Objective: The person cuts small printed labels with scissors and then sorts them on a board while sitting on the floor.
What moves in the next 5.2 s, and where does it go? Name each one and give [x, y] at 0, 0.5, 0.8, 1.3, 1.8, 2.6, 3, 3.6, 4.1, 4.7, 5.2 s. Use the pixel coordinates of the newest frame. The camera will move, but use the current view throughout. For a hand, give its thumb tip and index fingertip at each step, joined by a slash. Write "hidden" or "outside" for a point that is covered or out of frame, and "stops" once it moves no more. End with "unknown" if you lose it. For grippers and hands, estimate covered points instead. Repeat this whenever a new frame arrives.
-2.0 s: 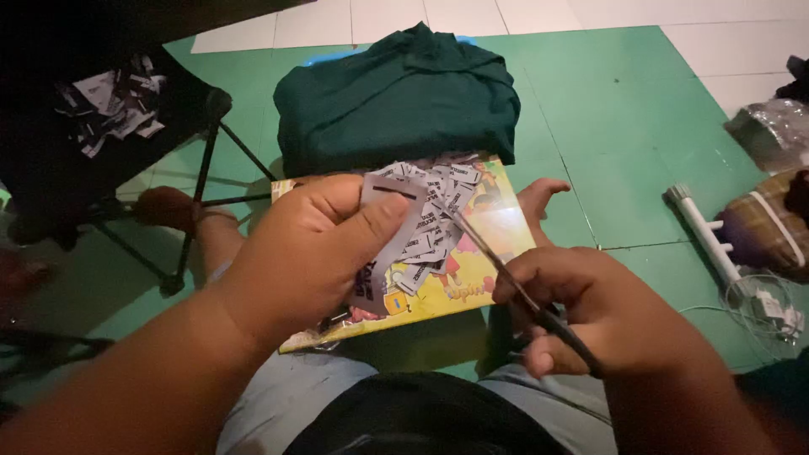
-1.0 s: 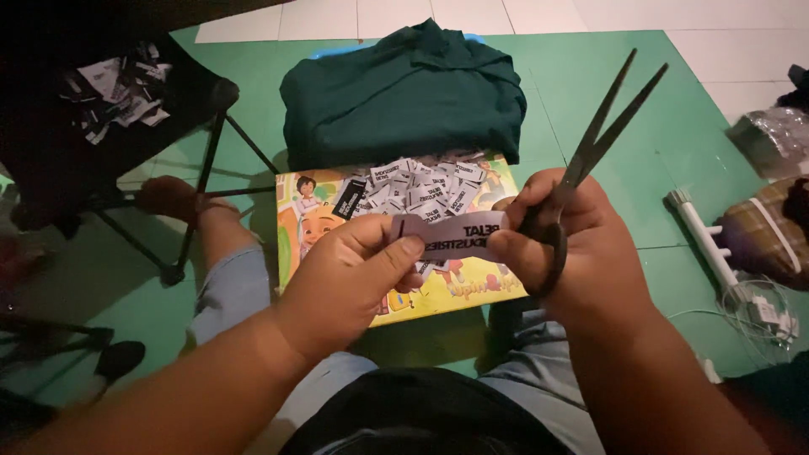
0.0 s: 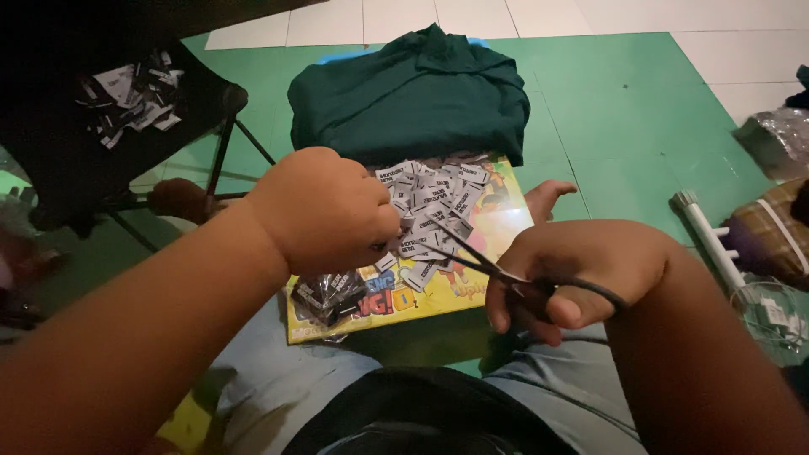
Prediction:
black-handled scissors: [503, 274] [506, 284] [507, 283] [502, 277] [518, 274] [509, 266] [520, 257] [514, 248] [528, 250] [524, 265] [520, 260]
white printed label: [397, 231] [407, 233] [407, 232] [405, 232] [402, 242] [433, 215] [428, 200] [402, 204] [359, 208] [373, 246] [369, 246]
left hand: [380, 237]/[362, 233] [384, 235]/[367, 238] [377, 240]/[366, 234] [384, 229]/[360, 228] [395, 235]/[347, 240] [405, 219]/[361, 241] [396, 205]/[394, 233] [402, 200]/[398, 204] [396, 221]/[336, 226] [400, 263]/[349, 251] [401, 261]/[349, 255]
right hand: [567, 305]/[501, 337] [558, 307]/[500, 339] [562, 308]/[500, 339] [558, 306]/[501, 335] [581, 304]/[512, 325] [565, 295]/[505, 319] [575, 286]/[510, 313] [559, 279]/[507, 298] [603, 277]/[524, 302] [601, 286]/[526, 317] [594, 280]/[523, 317]

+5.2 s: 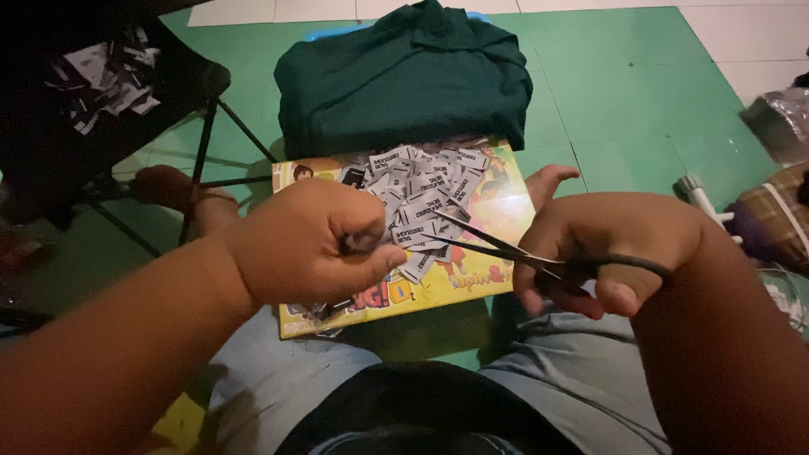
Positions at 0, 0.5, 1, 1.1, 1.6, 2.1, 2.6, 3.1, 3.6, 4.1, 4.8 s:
black-handled scissors: [531, 259] [534, 257] [520, 270] [511, 266] [525, 257] [463, 224] [455, 231] [482, 241] [468, 258] stops
white printed label: [364, 240] [369, 242] [372, 240] [372, 240] [370, 240] [415, 271] [418, 236] stops
left hand: [398, 258]/[342, 252] [403, 260]/[345, 253] [404, 263]/[343, 251] [403, 260]/[343, 248] [399, 259]/[348, 253] [396, 274]/[408, 276] [372, 354]/[372, 358] [353, 324]/[344, 296] [353, 318]/[363, 304] [355, 317]/[366, 300] [356, 317]/[351, 294]
right hand: [620, 288]/[531, 318] [648, 288]/[534, 316] [588, 331]/[508, 316] [553, 322]/[508, 307] [624, 284]/[513, 322] [423, 280]/[428, 236] [427, 234]/[443, 210] [479, 259]/[490, 247] [476, 285]/[481, 278] [468, 280]/[474, 280] [469, 283]/[475, 274]

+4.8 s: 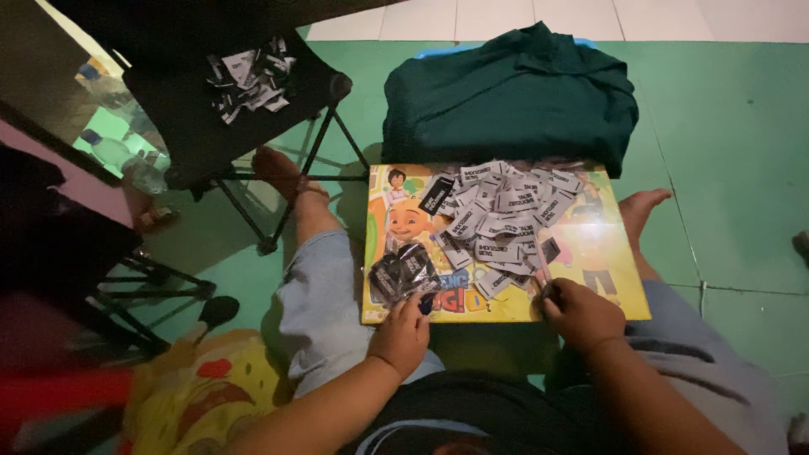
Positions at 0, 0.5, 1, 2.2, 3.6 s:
black-handled scissors: [547, 281] [547, 280] [566, 274] [565, 272] [584, 271]
black label with white reverse: hidden hidden [425, 295] [419, 296] [426, 337]
left hand: [424, 319]/[422, 295] [427, 320]/[432, 316] [427, 320]/[431, 312] [411, 306]/[411, 304] [423, 339]/[428, 333]
right hand: [544, 304]/[551, 297] [545, 302]/[551, 302] [555, 291]/[566, 276] [554, 305]/[563, 276] [575, 294]/[584, 262]

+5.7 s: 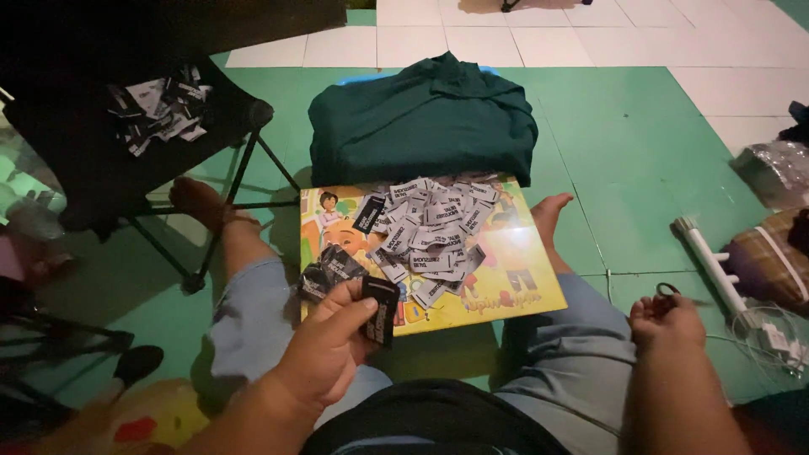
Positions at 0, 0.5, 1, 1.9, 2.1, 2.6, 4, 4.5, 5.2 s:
black-handled scissors: [665, 298] hidden hidden [673, 315] stops
black label with white reverse: [378, 310] [396, 329] [404, 339] [431, 347] [436, 360] [424, 379] [431, 387] [423, 374] [430, 387]
left hand: [371, 301]/[377, 287] [393, 314]/[398, 310] [404, 325]/[410, 313] [427, 348]/[424, 348] [420, 358]/[413, 353] [398, 371]/[394, 375] [427, 385]/[425, 383] [402, 357]/[400, 364] [421, 365]/[421, 374]
right hand: [661, 291]/[667, 300] [587, 320]/[577, 316] [612, 286]/[605, 287] [448, 336]/[441, 328] [453, 341]/[452, 348] [503, 358]/[523, 374] [436, 380]/[434, 387] [448, 356]/[452, 370] [437, 374]/[442, 378]

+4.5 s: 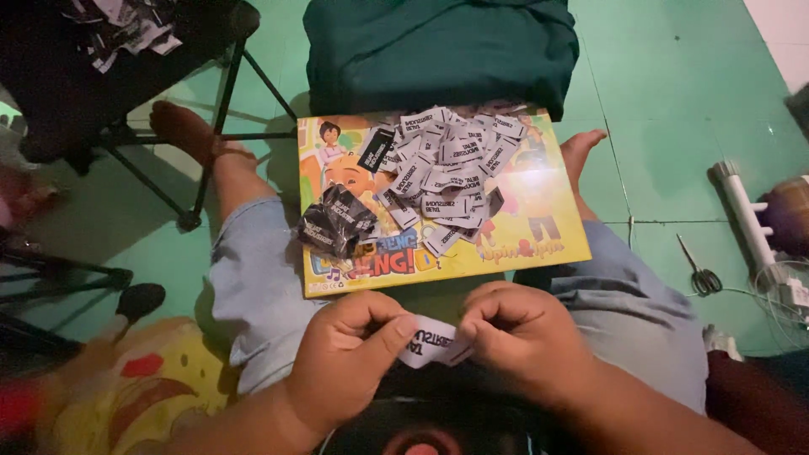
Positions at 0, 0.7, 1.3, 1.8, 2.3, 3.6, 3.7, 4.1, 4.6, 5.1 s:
black label with white reverse: [434, 341] [442, 358] [432, 228] [449, 227] [435, 262] [495, 360] [467, 350] [449, 328] [427, 330] [419, 338]
left hand: [411, 323]/[408, 329] [433, 336]/[432, 343] [414, 215]/[433, 214] [436, 225]/[439, 225] [409, 252]/[412, 260] [466, 339]/[463, 347] [452, 331]/[446, 340] [421, 308]/[420, 319] [400, 313]/[401, 322] [388, 320]/[390, 327]
right hand: [463, 324]/[466, 338] [450, 344]/[455, 347] [515, 212]/[506, 208] [505, 225]/[483, 201] [460, 247]/[461, 248] [518, 345]/[495, 315] [469, 359]/[476, 365] [476, 322]/[475, 344] [459, 325]/[448, 311] [450, 332]/[439, 320]

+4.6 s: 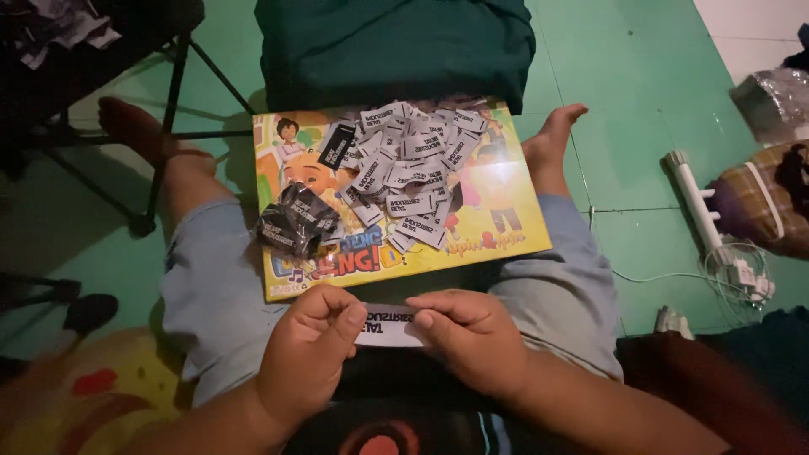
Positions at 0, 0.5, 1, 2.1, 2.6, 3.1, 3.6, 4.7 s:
black label with white reverse: [389, 325] [380, 333] [394, 327] [363, 353] [365, 353] [379, 356] [370, 384] [462, 434]
left hand: [360, 308]/[362, 318] [348, 316]/[351, 324] [359, 313]/[362, 322] [346, 319]/[348, 326] [350, 322]/[350, 326] [398, 353]/[389, 341] [392, 358]/[383, 361] [412, 435]/[399, 394]
right hand: [420, 318]/[410, 304] [412, 325]/[402, 314] [430, 313]/[421, 305] [389, 362]/[394, 363] [390, 365]/[401, 366] [388, 390]/[392, 370] [371, 394]/[397, 386] outside/[477, 437]

